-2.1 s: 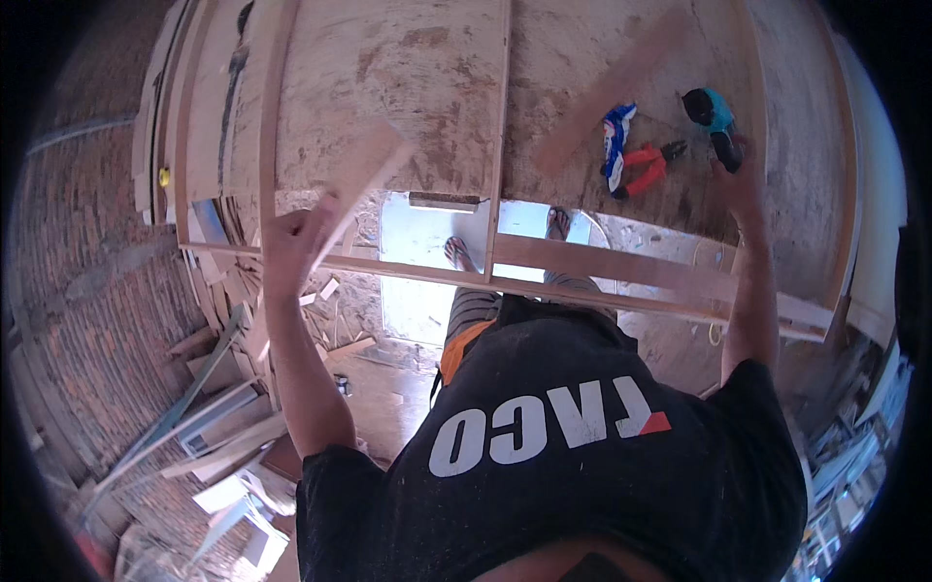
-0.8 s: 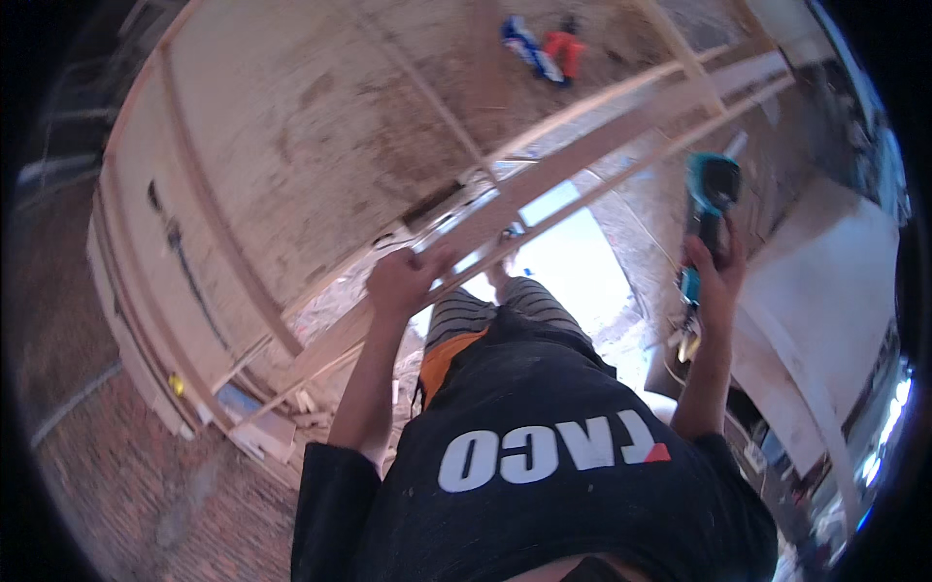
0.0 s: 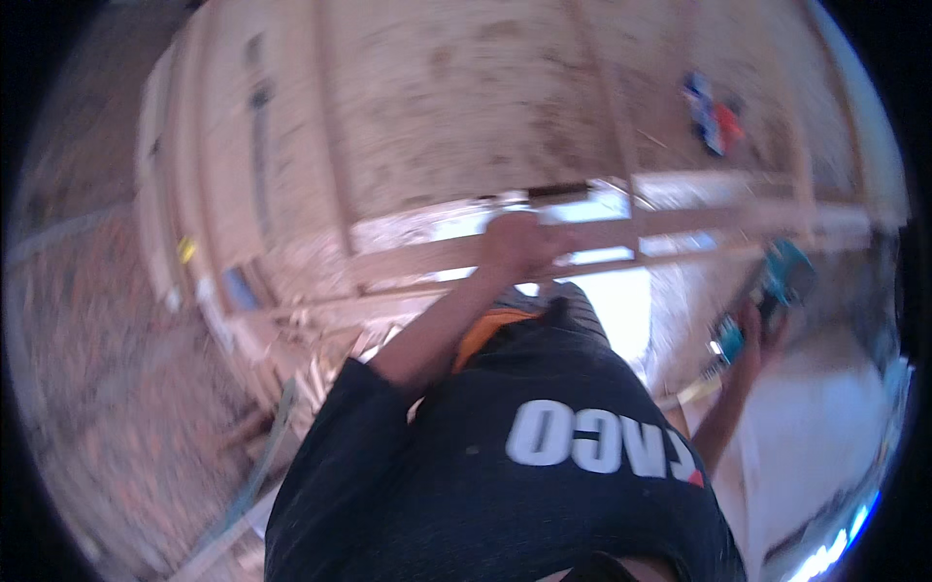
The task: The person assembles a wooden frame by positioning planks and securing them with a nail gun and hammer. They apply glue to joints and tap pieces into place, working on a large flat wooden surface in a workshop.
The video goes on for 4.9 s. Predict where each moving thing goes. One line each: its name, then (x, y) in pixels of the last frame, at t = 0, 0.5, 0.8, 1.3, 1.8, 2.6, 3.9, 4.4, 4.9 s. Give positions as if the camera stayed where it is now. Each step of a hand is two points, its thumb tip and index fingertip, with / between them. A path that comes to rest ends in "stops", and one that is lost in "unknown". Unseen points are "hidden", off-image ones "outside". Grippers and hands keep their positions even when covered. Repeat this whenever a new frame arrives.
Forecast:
teal pneumatic nail gun: (767, 295) (709, 308) (699, 303) (698, 302) (695, 301) (688, 290) (689, 283) stops
flat wooden plank: (498, 247) (514, 249) (516, 247) (516, 247) (517, 246) (513, 239) (516, 245) stops
left hand: (580, 239)/(530, 248) (565, 240)/(521, 239) (564, 239)/(521, 242) (565, 237)/(520, 241) (567, 237)/(522, 241) (565, 236)/(518, 236) stops
right hand: (755, 309)/(784, 302) (698, 323)/(695, 315) (689, 313)/(686, 301) (688, 313)/(685, 303) (686, 311)/(682, 301) (688, 289)/(676, 287) (698, 270)/(682, 289) (690, 273)/(674, 288) (688, 273)/(674, 289)

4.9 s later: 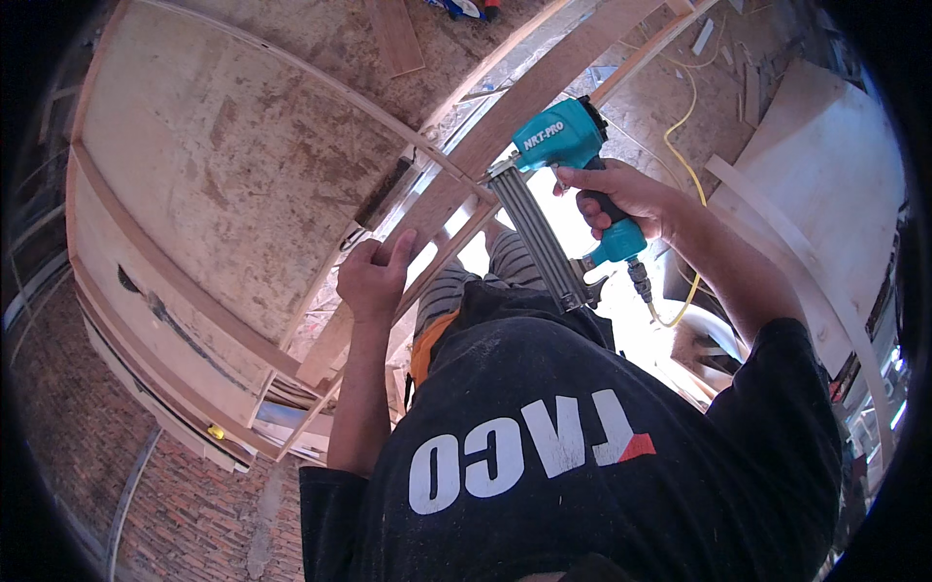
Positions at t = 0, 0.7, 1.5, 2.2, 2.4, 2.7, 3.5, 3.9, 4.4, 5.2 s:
teal pneumatic nail gun: (565, 180) (568, 182) (531, 89) (494, 81) (489, 83) (485, 82) (503, 65) (530, 32) (465, 74) (492, 377)
flat wooden plank: (386, 274) (383, 273) (381, 281) (388, 279) (387, 281) (387, 280) (389, 281) (384, 280) (369, 287) (373, 284)
left hand: (411, 234)/(384, 264) (415, 233)/(388, 263) (426, 234)/(396, 252) (422, 242)/(401, 262) (429, 241)/(396, 262) (429, 238)/(399, 266) (430, 238)/(398, 258) (425, 242)/(390, 258) (371, 293)/(350, 290) (326, 351)/(331, 316)
right hand: (558, 171)/(562, 193) (565, 171)/(564, 192) (515, 74)/(539, 96) (480, 80)/(510, 92) (473, 80)/(502, 89) (470, 80)/(501, 88) (490, 59)/(511, 73) (519, 26)/(531, 29) (497, 87)/(489, 76) (496, 404)/(501, 369)

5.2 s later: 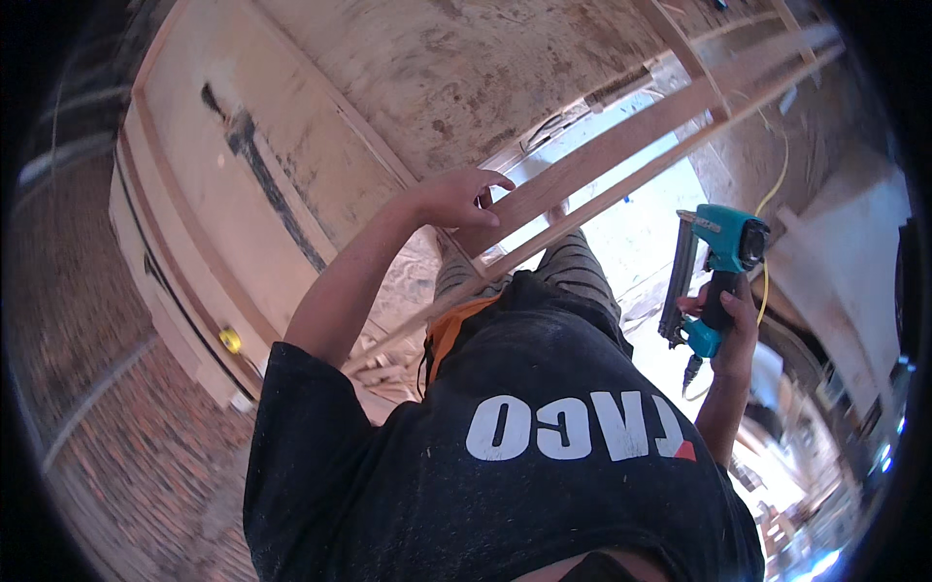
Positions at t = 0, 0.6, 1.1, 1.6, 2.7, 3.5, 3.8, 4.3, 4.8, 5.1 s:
teal pneumatic nail gun: (717, 269) (551, 356) (457, 331) (449, 315) (448, 312) (450, 311) (447, 310) (438, 304) (435, 299) (435, 297)
flat wooden plank: (594, 156) (575, 161) (591, 149) stops
left hand: (496, 225)/(508, 191) (462, 229)/(482, 212) (468, 227)/(486, 215) (479, 220)/(489, 208) (478, 221)/(486, 206) (474, 219)/(486, 209) (473, 220)/(486, 208) (470, 217)/(486, 209) (496, 217)/(504, 195) (496, 210)/(505, 189)
right hand: (728, 292)/(716, 268) (539, 382)/(575, 342) (437, 372)/(455, 324) (425, 346)/(451, 311) (436, 348)/(456, 312) (430, 340)/(458, 311) (429, 339)/(455, 310) (418, 336)/(447, 303) (418, 327)/(441, 296) (412, 324)/(443, 296)

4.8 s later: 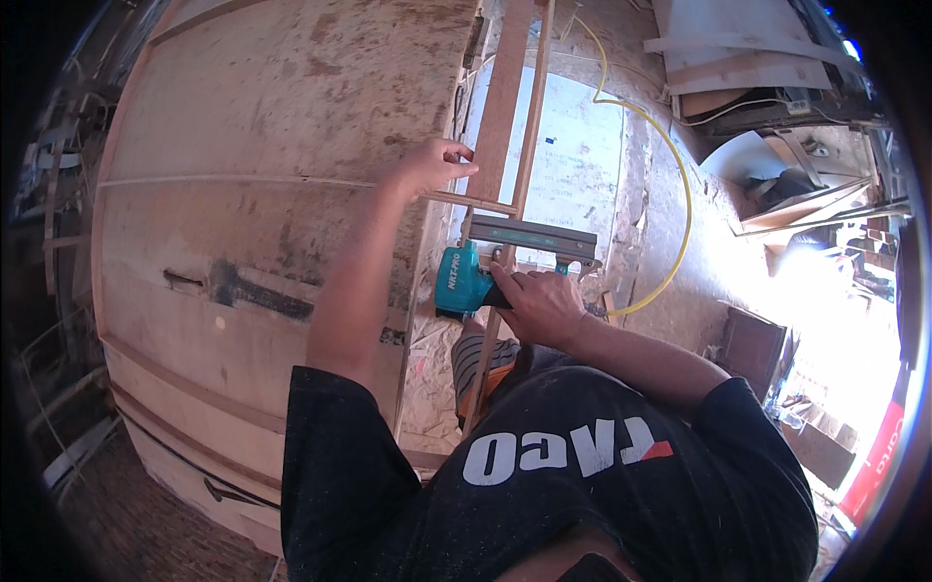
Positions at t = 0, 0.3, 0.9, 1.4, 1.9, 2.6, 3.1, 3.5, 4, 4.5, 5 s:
teal pneumatic nail gun: (492, 272) (490, 270) (490, 271) (495, 273) (498, 276) (585, 239) (659, 83) outside outside outside outside
left hand: (480, 172)/(470, 163) (476, 169)/(467, 159) (474, 171)/(465, 160) (472, 171)/(462, 158) (471, 171)/(462, 161) (467, 165)/(458, 149) (422, 132)/(417, 134) (398, 65)/(394, 70) outside outside outside
right hand: (499, 310)/(495, 263) (492, 311)/(496, 265) (499, 308)/(497, 264) (502, 311)/(501, 266) (505, 313)/(504, 268) (604, 284)/(591, 229) (677, 108)/(663, 81) (630, 8)/outside outside outside outside

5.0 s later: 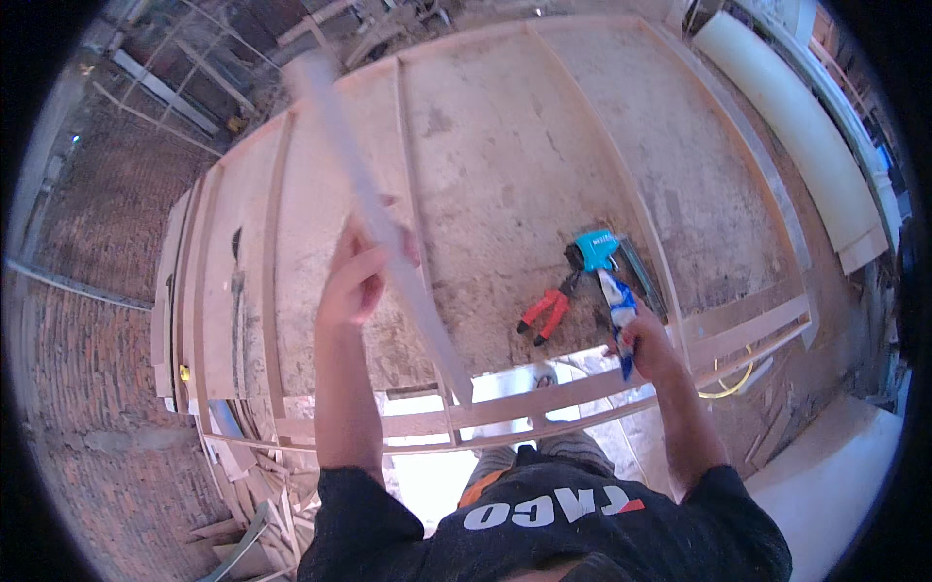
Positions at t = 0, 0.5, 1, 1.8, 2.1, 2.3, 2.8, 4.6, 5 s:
flat wooden plank: (382, 233) (226, 494) (291, 483) (289, 478) (288, 478) (287, 478) (282, 475) (318, 416) (321, 412)
blue and white glue pouch: (620, 317) (518, 400) (351, 474) (353, 449) (359, 439) (357, 436) (361, 418) (418, 448) (408, 454)
left hand: (382, 236)/(387, 200) (207, 462)/(241, 415) (320, 476)/(303, 442) (343, 475)/(307, 432) (343, 474)/(306, 431) (343, 475)/(307, 431) (340, 473)/(303, 429) (237, 468)/(236, 448) (234, 450)/(238, 442)
right hand: (620, 317)/(609, 296) (511, 384)/(507, 355) (336, 460)/(335, 431) (335, 464)/(341, 431) (338, 457)/(342, 426) (334, 456)/(341, 426) (333, 443)/(344, 414) (363, 478)/(373, 453) (352, 502)/(364, 474)

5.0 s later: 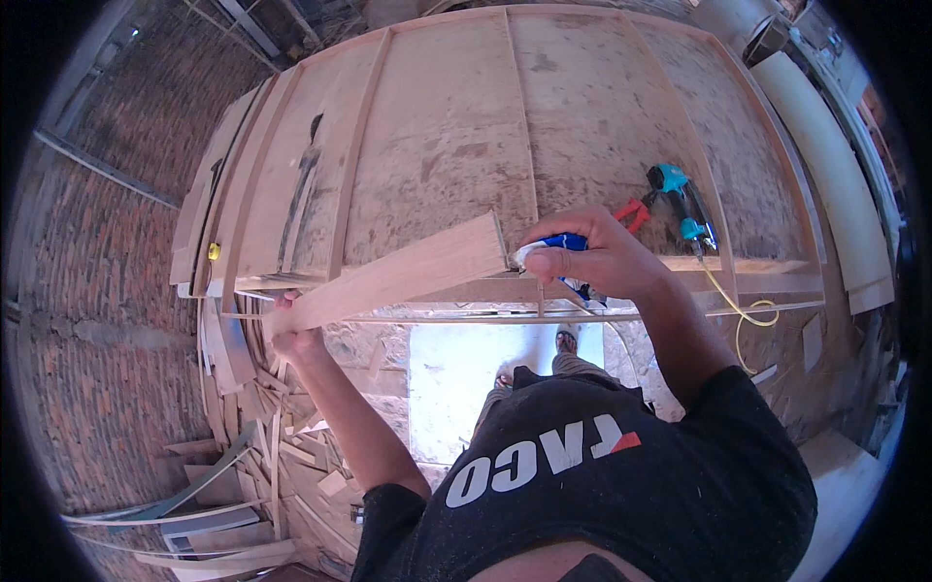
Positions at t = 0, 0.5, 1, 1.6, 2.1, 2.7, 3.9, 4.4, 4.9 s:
teal pneumatic nail gun: (680, 202) (680, 202) (680, 202) (677, 191) (664, 189) (426, 223) (422, 205) stops
flat wooden plank: (390, 278) (394, 277) (407, 286) (369, 373) (348, 443) (269, 386) (271, 296) (276, 304) (283, 303)
blue and white glue pouch: (561, 252) (565, 242) (581, 227) (599, 210) stops
left hand: (267, 315)/(278, 304) (269, 308)/(277, 298) (278, 307)/(286, 290) (269, 447)/(283, 417) (274, 509)/(284, 489) (195, 424)/(209, 416) (264, 316)/(271, 323) (283, 290)/(286, 277) (294, 310)/(302, 290)
right hand: (527, 265)/(522, 258) (535, 254)/(532, 253) (550, 221)/(552, 230) (674, 225)/(691, 202) (676, 222)/(681, 206) (460, 243)/(452, 219) (306, 304)/(301, 282) (310, 319)/(306, 301) (298, 314)/(294, 297)

